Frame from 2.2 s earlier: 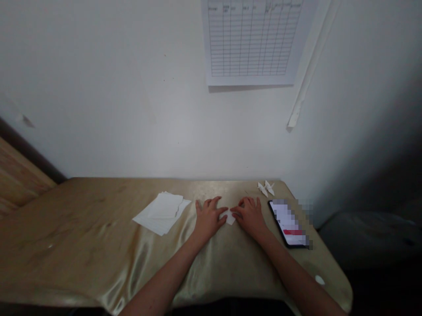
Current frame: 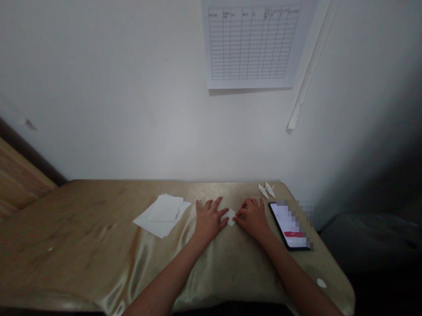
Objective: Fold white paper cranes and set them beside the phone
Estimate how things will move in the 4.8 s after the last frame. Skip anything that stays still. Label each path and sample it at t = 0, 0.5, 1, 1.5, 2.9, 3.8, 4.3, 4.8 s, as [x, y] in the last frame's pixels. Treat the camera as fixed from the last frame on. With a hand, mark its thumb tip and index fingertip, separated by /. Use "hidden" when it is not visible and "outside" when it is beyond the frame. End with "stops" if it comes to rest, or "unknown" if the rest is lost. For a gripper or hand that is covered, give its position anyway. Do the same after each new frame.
left hand: [227, 219]/[230, 211] [227, 220]/[230, 210] [227, 221]/[228, 214] [225, 223]/[223, 222] [228, 223]/[228, 221] stops

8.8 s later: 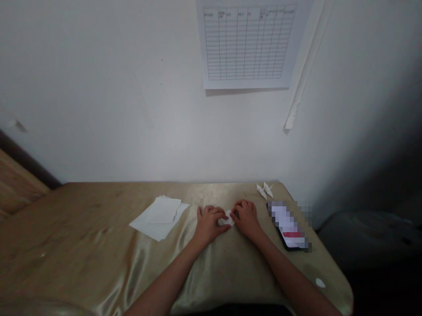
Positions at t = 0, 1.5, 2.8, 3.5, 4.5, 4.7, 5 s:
right hand: [232, 213]/[233, 214] [235, 213]/[234, 213] [231, 221]/[234, 213] [234, 220]/[234, 214] [236, 214]/[234, 213] stops

